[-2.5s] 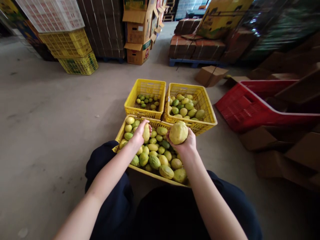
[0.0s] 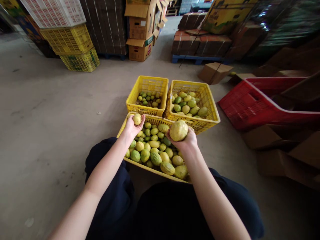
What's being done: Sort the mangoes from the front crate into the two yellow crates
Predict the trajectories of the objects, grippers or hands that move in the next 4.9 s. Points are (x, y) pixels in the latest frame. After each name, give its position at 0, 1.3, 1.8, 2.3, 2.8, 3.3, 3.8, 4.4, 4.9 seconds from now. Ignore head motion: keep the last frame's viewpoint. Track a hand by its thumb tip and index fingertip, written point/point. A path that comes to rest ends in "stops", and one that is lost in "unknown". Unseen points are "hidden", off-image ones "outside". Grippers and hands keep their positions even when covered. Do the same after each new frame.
small yellow mango: (137, 119) (142, 121) (146, 123) (149, 124) (151, 121) (151, 131) (149, 137) (149, 123) (150, 122)
large pale yellow mango: (178, 131) (177, 129) (176, 126) (175, 127) (173, 128) (177, 137) (174, 145) (171, 127) (172, 125)
left hand: (135, 115)/(138, 111) (140, 116)/(142, 113) (144, 118)/(146, 115) (146, 118)/(149, 116) (150, 112)/(153, 112) (157, 115)/(154, 127) (157, 127)/(153, 136) (149, 113)/(152, 116) (151, 111)/(157, 113)
right hand: (184, 126)/(180, 122) (182, 125)/(178, 121) (181, 120)/(179, 120) unknown

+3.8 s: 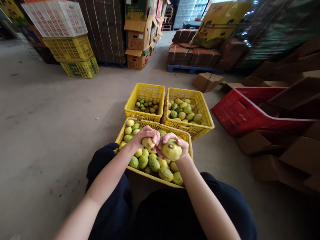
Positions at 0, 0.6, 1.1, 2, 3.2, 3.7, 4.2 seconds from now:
small yellow mango: (148, 142) (147, 129) (148, 127) (151, 125) (153, 123) (151, 132) (151, 124)
large pale yellow mango: (171, 150) (169, 133) (169, 131) (170, 134) (172, 129) (168, 133) (167, 132)
left hand: (156, 132)/(151, 142) (147, 119)/(150, 122) (149, 117)/(155, 119) (146, 116)/(154, 120) (157, 121)/(158, 119) (155, 128)/(155, 127) (161, 129)/(156, 124)
right hand: (171, 133)/(169, 141) (172, 126)/(166, 125) (174, 122)/(166, 123) (173, 124)/(169, 125) (176, 122)/(171, 122) (172, 126)/(165, 127) (167, 125)/(167, 125)

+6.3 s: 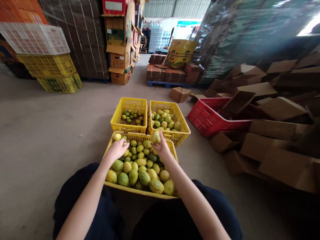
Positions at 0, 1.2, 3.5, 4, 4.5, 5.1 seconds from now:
large bumpy green mango: (144, 177) (140, 175) (158, 153) (150, 153) stops
left hand: (128, 144)/(127, 145) (124, 150)/(121, 149) unknown
right hand: (155, 136)/(155, 138) (142, 187)/(141, 176) (156, 141)/(153, 144) (153, 143)/(150, 150) (149, 145)/(148, 146) (149, 145)/(148, 147)

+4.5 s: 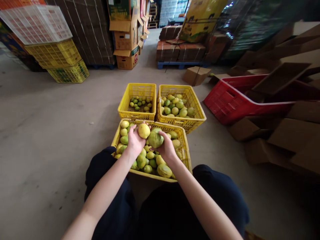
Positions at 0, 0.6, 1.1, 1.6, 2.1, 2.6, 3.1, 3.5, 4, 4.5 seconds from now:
large bumpy green mango: (156, 138) (156, 139) (158, 134) (161, 141) (160, 144) (161, 134) (161, 135) (160, 135) (163, 136) (164, 136)
medium bright yellow mango: (144, 131) (144, 133) (141, 132) (143, 139) (143, 138) (141, 133) (140, 132) (141, 131) (139, 129) (139, 131)
left hand: (136, 125)/(146, 122) (138, 128)/(144, 126) (135, 125)/(140, 124) (138, 127)/(140, 127) (138, 127)/(140, 127) (138, 127)/(141, 125) (137, 126)/(138, 124) (136, 127)/(140, 124) (136, 127)/(142, 123) (135, 124)/(144, 125)
right hand: (157, 131)/(156, 132) (157, 132)/(156, 133) (162, 129)/(158, 128) (164, 128)/(158, 132) (163, 130)/(156, 135) (166, 127)/(161, 127) (165, 128)/(159, 129) (164, 128)/(159, 130) (167, 127)/(160, 127) (169, 128)/(164, 125)

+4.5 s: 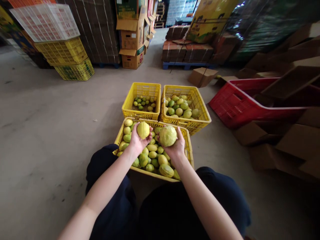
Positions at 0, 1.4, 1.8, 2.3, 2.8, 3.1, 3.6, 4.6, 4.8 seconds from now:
large bumpy green mango: (168, 136) (161, 140) (164, 137) (153, 132) (147, 131) (143, 133) (145, 135) (144, 130) (147, 130)
medium bright yellow mango: (143, 130) (145, 131) (143, 134) (149, 142) (165, 132) (167, 135) (166, 139) (164, 136) (163, 135)
left hand: (140, 123)/(148, 124) (140, 124)/(144, 122) (141, 125)/(143, 124) (147, 129)/(151, 131) (140, 122)/(147, 124) (138, 126)/(141, 124) (140, 128)/(145, 128) (138, 124)/(146, 126) (141, 123)/(148, 124)
right hand: (173, 127)/(169, 125) (165, 132)/(162, 130) (167, 128)/(164, 129) (142, 147)/(146, 135) (167, 127)/(170, 126) (170, 128)/(166, 125) (165, 129)/(162, 130) (168, 125)/(163, 130) (163, 127)/(164, 130)

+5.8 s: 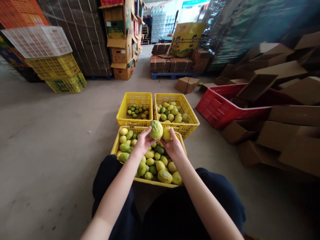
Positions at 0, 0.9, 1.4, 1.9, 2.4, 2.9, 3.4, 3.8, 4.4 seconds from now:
large bumpy green mango: (155, 130) (148, 127) (153, 129) (152, 134) (152, 136) (150, 141) (150, 144) (171, 132) (169, 137)
medium bright yellow mango: (167, 133) (166, 135) (166, 136) (166, 137) (161, 135) (154, 133) (148, 132) stops
left hand: (152, 127)/(153, 126) (141, 123)/(148, 123) (147, 125)/(155, 125) (147, 126)/(153, 121) (147, 131)/(151, 127) (146, 132)/(152, 129) (144, 129)/(151, 128) (140, 126)/(146, 122) (141, 126)/(144, 125)
right hand: (169, 126)/(168, 129) (171, 125)/(167, 131) (166, 128)/(164, 131) (167, 127)/(165, 130) (153, 138)/(158, 127) (143, 148)/(150, 132) (143, 154)/(149, 135) (177, 126)/(170, 126) (170, 131)/(168, 129)

